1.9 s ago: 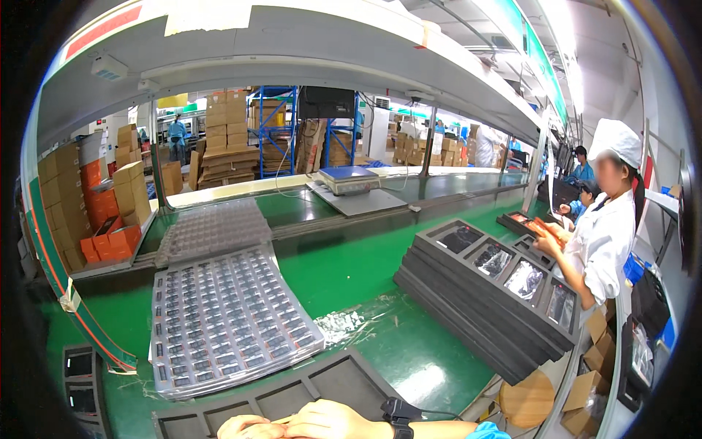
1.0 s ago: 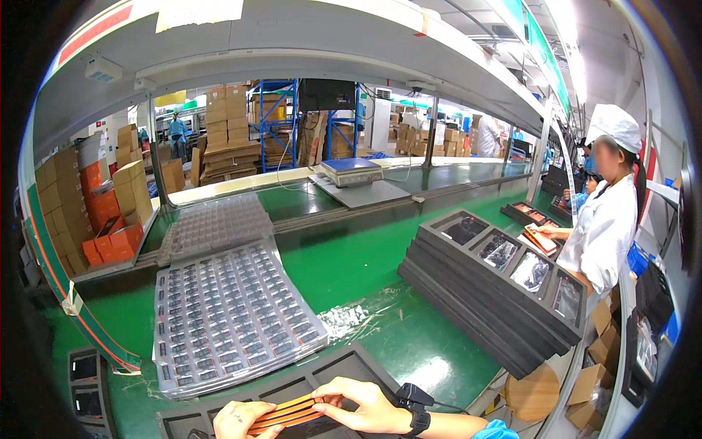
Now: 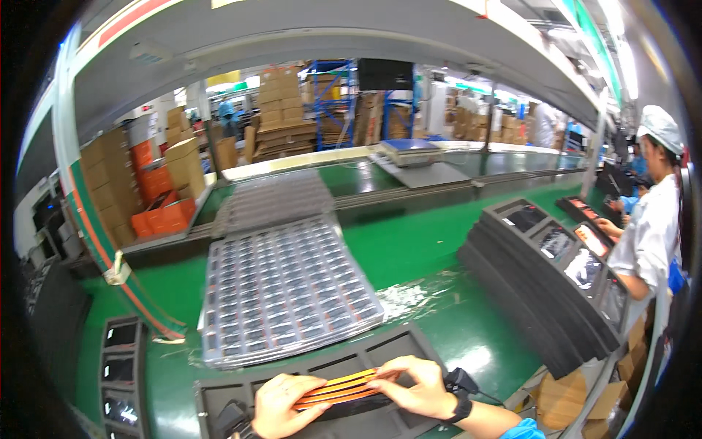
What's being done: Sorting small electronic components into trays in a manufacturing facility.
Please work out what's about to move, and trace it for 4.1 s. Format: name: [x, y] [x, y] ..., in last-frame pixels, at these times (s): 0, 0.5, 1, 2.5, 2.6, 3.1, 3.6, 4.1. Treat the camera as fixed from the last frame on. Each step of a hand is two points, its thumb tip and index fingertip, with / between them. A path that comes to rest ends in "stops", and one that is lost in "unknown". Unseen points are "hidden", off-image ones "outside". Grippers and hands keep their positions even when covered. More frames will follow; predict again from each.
stack of orange-edged phones: [338, 390] [341, 390] [338, 390] [308, 360] [313, 368] [305, 377] [319, 391] [321, 395]
right hand: [371, 385]/[377, 371] [379, 386]/[380, 382] [377, 392]/[379, 386] [331, 395]/[325, 367] [331, 392]/[321, 380] [333, 383]/[326, 383] [366, 391]/[365, 373] [430, 373]/[426, 344]

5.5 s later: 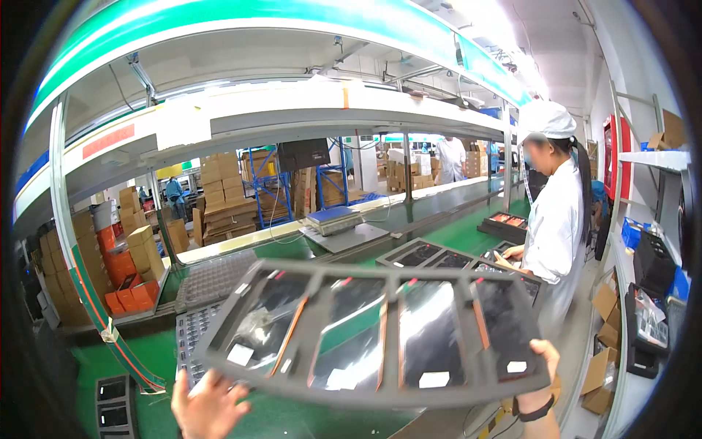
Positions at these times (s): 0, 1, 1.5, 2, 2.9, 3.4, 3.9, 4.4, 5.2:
stack of orange-edged phones: [384, 333] [469, 272] [454, 266] stops
black four-slot foam tray: [384, 335] [470, 274] [455, 267] stops
black four-slot foam tray: [114, 412] [114, 412] [114, 422] [115, 427] [196, 419] [207, 406] [232, 413] [259, 431] [258, 431]
stack of orange-edged phones: [113, 414] [113, 414] [112, 413] [114, 428] [192, 420] [206, 405] [228, 411] [253, 429] [215, 432]
left hand: [181, 371]/[223, 362] [171, 388]/[191, 380] [138, 432]/[124, 425] outside [270, 423]/[266, 412] unknown
right hand: [537, 341]/[520, 333] [551, 295]/[545, 297] unknown

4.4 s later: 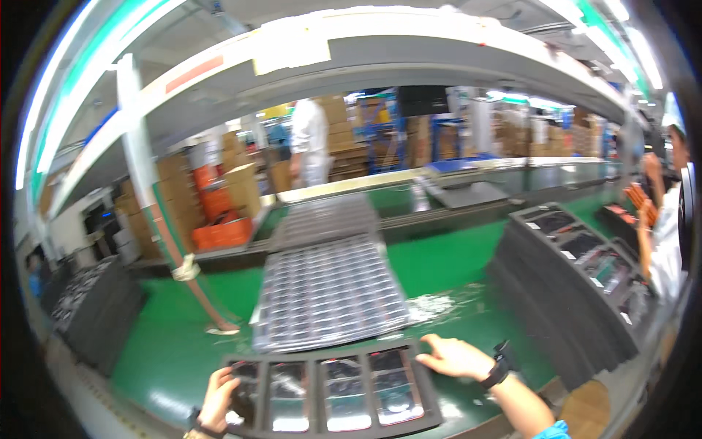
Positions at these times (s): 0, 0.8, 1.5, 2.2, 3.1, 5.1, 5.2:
stack of orange-edged phones: [318, 393] [274, 392] [292, 394] [310, 375] [352, 388] [375, 398] [374, 398]
left hand: [235, 383]/[231, 372] [277, 390]/[255, 364] [296, 386]/[269, 368] [319, 372]/[304, 357] [357, 378]/[327, 360] [374, 390]/[372, 383] [373, 389]/[372, 383]
right hand: [419, 360]/[428, 345] [410, 345]/[415, 335] [408, 350]/[416, 330] [410, 348]/[418, 329] [413, 347]/[420, 328] [393, 357]/[392, 350] [393, 358]/[392, 350]

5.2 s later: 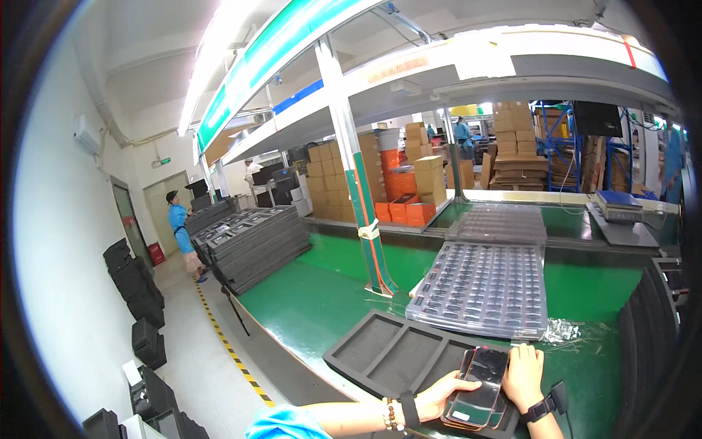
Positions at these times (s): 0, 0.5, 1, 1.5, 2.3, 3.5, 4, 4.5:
stack of orange-edged phones: [478, 386] [480, 389] [482, 388] [479, 386] [487, 389] [454, 375] [474, 368] [469, 371]
left hand: [479, 383]/[481, 379] [482, 383]/[484, 379] [487, 383]/[487, 378] [479, 382]/[483, 377] [481, 388]/[493, 377] [431, 384]/[461, 367] [456, 378]/[497, 358] [459, 378]/[472, 349]
right hand: [509, 365]/[512, 358] [513, 367]/[515, 361] [519, 358]/[518, 360] [503, 368]/[507, 366] [520, 355]/[519, 356] [532, 371]/[536, 361] [489, 381]/[494, 353] [474, 398]/[486, 373]

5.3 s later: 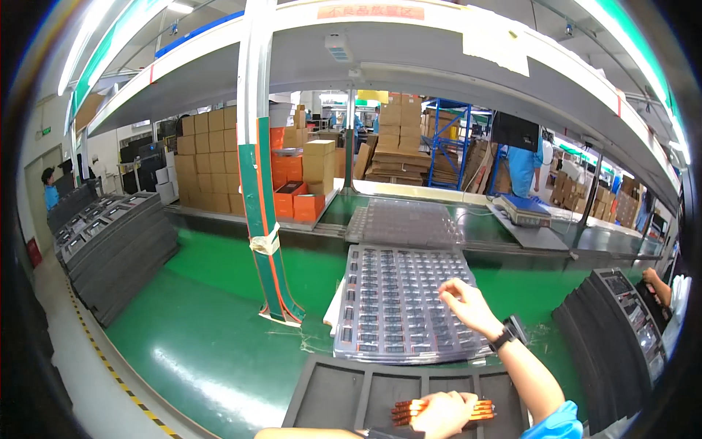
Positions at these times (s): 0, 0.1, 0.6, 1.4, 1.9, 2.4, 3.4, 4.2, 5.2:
small SIM card trays: hidden hidden hidden hidden hidden hidden [394, 351] [399, 336] [455, 359]
left hand: [454, 426]/[455, 398] [455, 422]/[457, 396] [447, 426]/[446, 413] [425, 433]/[417, 431] [425, 433]/[420, 428] [433, 433]/[435, 421] [458, 422]/[463, 407] [457, 424]/[463, 407] [463, 409]/[463, 399]
right hand: [444, 295]/[442, 293] [437, 276]/[436, 272] [415, 261]/[412, 257] [407, 261]/[406, 257] [403, 268]/[401, 261] [404, 265]/[405, 265] [403, 359]/[396, 349] [402, 341]/[398, 334] [459, 361]/[452, 353]

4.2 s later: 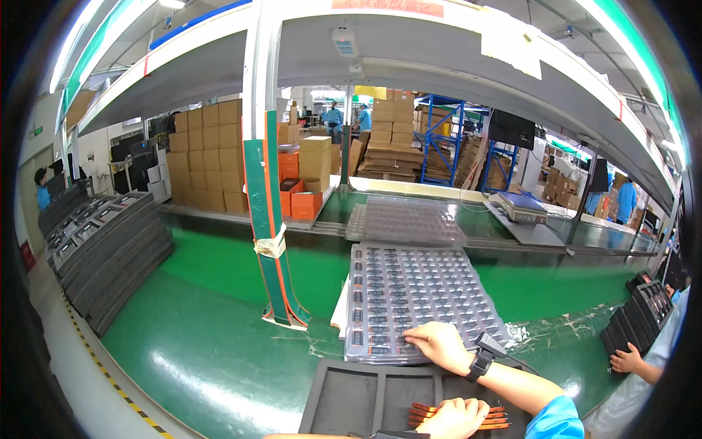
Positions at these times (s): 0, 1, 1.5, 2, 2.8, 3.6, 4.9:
stack of orange-edged phones: [460, 418] [468, 410] [477, 409] [487, 408] [471, 408] [470, 411] [477, 408]
small SIM card trays: [407, 336] [466, 357] hidden hidden [501, 366] [488, 398] [480, 398]
left hand: [470, 420]/[475, 403] [477, 405]/[478, 396] [469, 411]/[478, 399] [477, 397]/[475, 397] [472, 397]/[462, 400] [473, 403]/[464, 403] [474, 396]/[467, 395]
right hand: [410, 341]/[405, 334] [471, 358]/[462, 351] [474, 408]/[483, 375] [476, 401]/[477, 393] [503, 375]/[500, 359] [493, 398]/[495, 394] [483, 406]/[484, 399]

